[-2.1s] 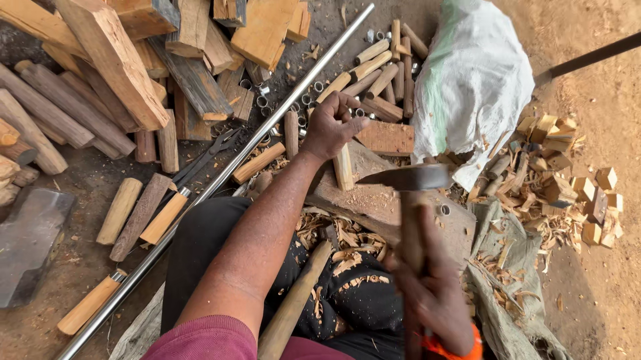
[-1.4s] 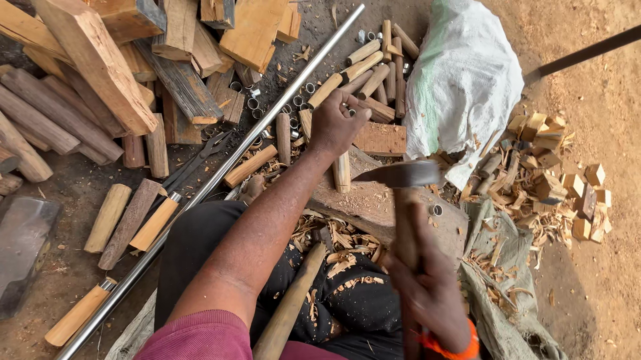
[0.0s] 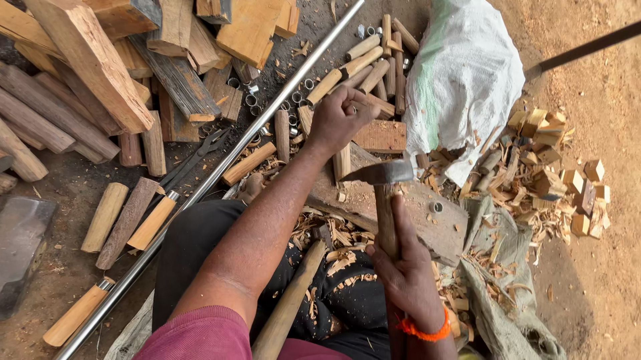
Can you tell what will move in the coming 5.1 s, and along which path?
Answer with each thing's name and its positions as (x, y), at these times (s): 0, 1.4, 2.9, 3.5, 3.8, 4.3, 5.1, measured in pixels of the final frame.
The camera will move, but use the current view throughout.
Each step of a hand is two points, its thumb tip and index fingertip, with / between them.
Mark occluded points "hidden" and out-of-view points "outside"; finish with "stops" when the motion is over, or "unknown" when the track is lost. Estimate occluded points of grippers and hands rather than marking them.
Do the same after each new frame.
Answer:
adze with steel head and wooden handle: (387, 210) (461, 245) (403, 212) (384, 207) (448, 251) (408, 219) (403, 215)
short round wooden handle blank: (342, 157) (343, 159) (341, 157) (337, 153) (340, 158) (392, 154) (354, 155)
left hand: (373, 109)/(359, 99) (370, 112)/(361, 96) (367, 107)/(357, 85) (369, 94)/(348, 85) (368, 109)/(356, 88) (417, 158)/(417, 129) (378, 128)/(369, 133)
right hand: (378, 254)/(400, 204) (419, 275)/(477, 217) (391, 251)/(428, 196) (377, 259)/(404, 204) (409, 271)/(471, 212) (392, 253)/(421, 208) (385, 256)/(417, 197)

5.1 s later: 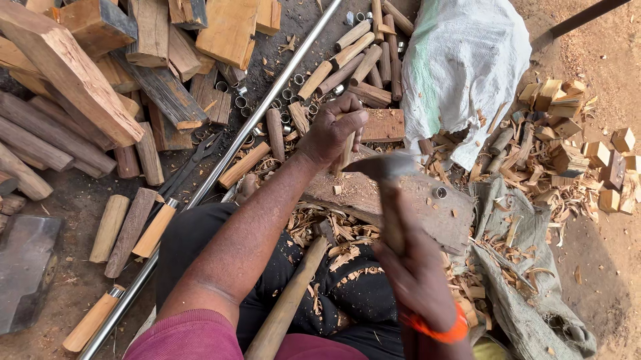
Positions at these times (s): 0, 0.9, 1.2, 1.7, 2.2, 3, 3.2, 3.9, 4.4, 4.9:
adze with steel head and wooden handle: (392, 205) (442, 229) (391, 203) (457, 244) (468, 258) (464, 245) (408, 212) (386, 208) (380, 209) (449, 240)
short round wooden handle blank: (344, 148) (345, 151) (344, 148) (346, 151) (345, 156) (351, 155) (350, 152) (346, 154) (339, 161) (341, 159)
left hand: (366, 119)/(358, 125) (370, 117)/(359, 121) (368, 110)/(360, 115) (370, 122)/(359, 123) (369, 125)/(359, 126) (374, 123)/(364, 130) (372, 123)/(363, 130) (372, 122)/(362, 122) (367, 132)/(361, 135) (368, 125)/(357, 133)
right hand: (377, 247)/(403, 186) (411, 261)/(461, 205) (386, 243)/(409, 192) (411, 264)/(460, 205) (422, 270)/(488, 213) (428, 279)/(489, 222) (399, 261)/(438, 198) (396, 250)/(422, 192) (372, 247)/(389, 190) (415, 273)/(468, 211)

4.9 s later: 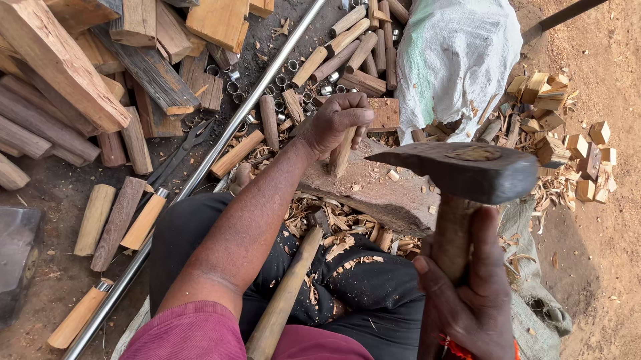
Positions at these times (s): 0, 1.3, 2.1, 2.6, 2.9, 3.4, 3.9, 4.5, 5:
adze with steel head and wooden handle: (453, 233) (381, 199) (411, 205) (392, 207) (417, 212) (412, 213) (422, 213) (471, 230) (448, 228)
short round wooden handle blank: (342, 149) (338, 145) (335, 147) (335, 142) (339, 155) (384, 139) (354, 164) (351, 166) (348, 170)
left hand: (371, 115)/(359, 123) (367, 113)/(362, 108) (360, 101)/(359, 105) (356, 89)/(356, 103) (343, 161)/(332, 147) (388, 150)/(396, 139) (378, 132)/(373, 146) (378, 136)/(372, 149) (378, 137)/(369, 152)
right hand: (417, 265)/(473, 205) (387, 247)/(415, 186) (397, 251)/(430, 196) (380, 247)/(403, 193) (394, 246)/(428, 201) (396, 248)/(426, 201) (402, 254)/(436, 200) (432, 261)/(494, 198) (414, 265)/(465, 203)

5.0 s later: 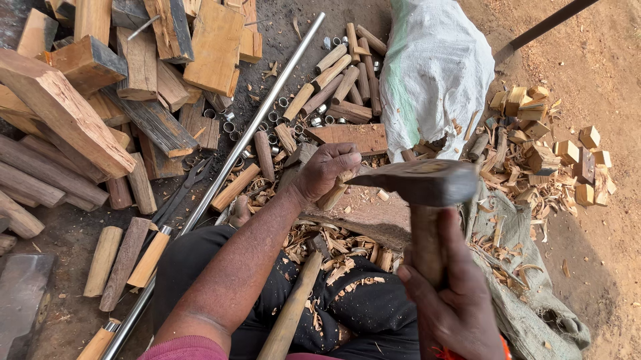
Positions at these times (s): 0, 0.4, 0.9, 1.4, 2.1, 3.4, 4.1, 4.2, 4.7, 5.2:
adze with steel head and wooden handle: (427, 238) (443, 239) (444, 245) (408, 232) (409, 228) (392, 220) (420, 241) (386, 223) (392, 218) (389, 218)
left hand: (357, 158)/(351, 173) (351, 151)/(348, 169) (353, 152)/(348, 172) (351, 147)/(346, 172) (351, 153)/(345, 172) (348, 152)/(343, 171) stops
right hand: (401, 277)/(438, 212) (416, 278)/(464, 213) (410, 281)/(453, 215) (389, 273)/(423, 209) (394, 273)/(426, 211) (380, 263)/(410, 199) (393, 274)/(434, 207) (387, 269)/(423, 202) (376, 256)/(409, 192) (376, 263)/(407, 199)

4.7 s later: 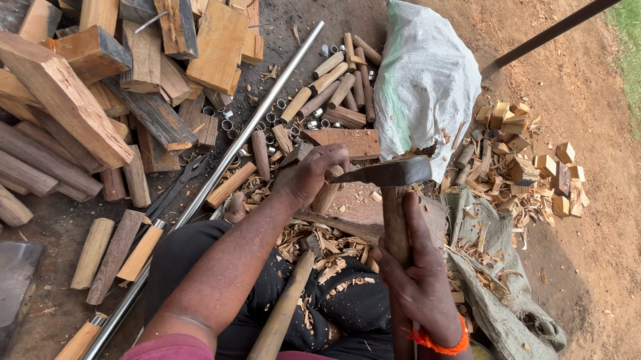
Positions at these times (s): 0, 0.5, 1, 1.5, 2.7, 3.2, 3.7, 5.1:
adze with steel head and wooden handle: (396, 218) (394, 218) (396, 217) (401, 226) (391, 227) (389, 224) (396, 225) (448, 287)
short round wooden handle blank: (327, 190) (327, 192) (330, 192) (330, 196) (329, 197) (328, 197) (325, 198) (388, 311)
left hand: (347, 155)/(343, 173) (350, 156)/(344, 173) (348, 152)/(344, 171) (354, 155)/(348, 177) (351, 152)/(346, 173) (347, 149)/(341, 175) (350, 154)/(342, 178) (429, 304)/(408, 306)
right hand: (379, 255)/(412, 193) (380, 261)/(411, 199) (383, 259)/(411, 200) (385, 268)/(416, 204) (383, 267)/(412, 207) (383, 265)/(415, 205) (382, 267)/(413, 207) (363, 308)/(373, 278)

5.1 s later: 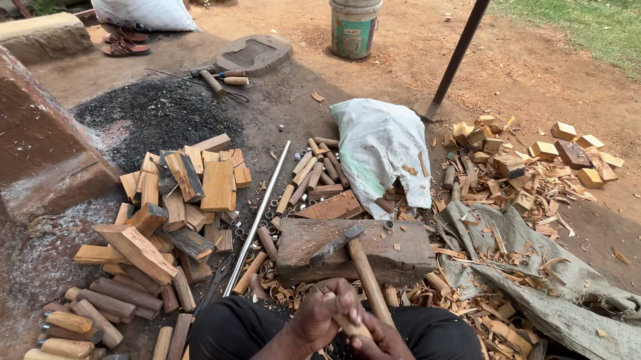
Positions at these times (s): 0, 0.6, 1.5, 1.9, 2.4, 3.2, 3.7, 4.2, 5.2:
adze with steel head and wooden handle: (365, 272) (365, 272) (367, 269) (364, 270) (352, 269) (309, 248) (344, 239) (279, 259) (347, 279)
short round wooden handle blank: (350, 323) (346, 250) (368, 203) (371, 205) (309, 210) (297, 229) (292, 221) (294, 225) (270, 255)
small metal ferrule ring: (389, 225) (389, 225) hidden hidden hidden hidden hidden hidden (282, 243)
left hand: (344, 292)/(339, 303) (355, 264)/(354, 254) (379, 213)/(368, 198) (377, 222)/(365, 203) (317, 227)/(304, 208) (295, 249)/(291, 227) (296, 237)/(291, 214) (295, 236)/(293, 218) (269, 265)/(262, 248)
right hand: (347, 338)/(349, 308) (381, 295)/(393, 271) (362, 294)/(360, 281) (360, 293)/(356, 281) (359, 292)/(355, 279) (357, 281)/(344, 231) (401, 292)/(428, 213) (331, 288)/(324, 235) (365, 312)/(375, 275)

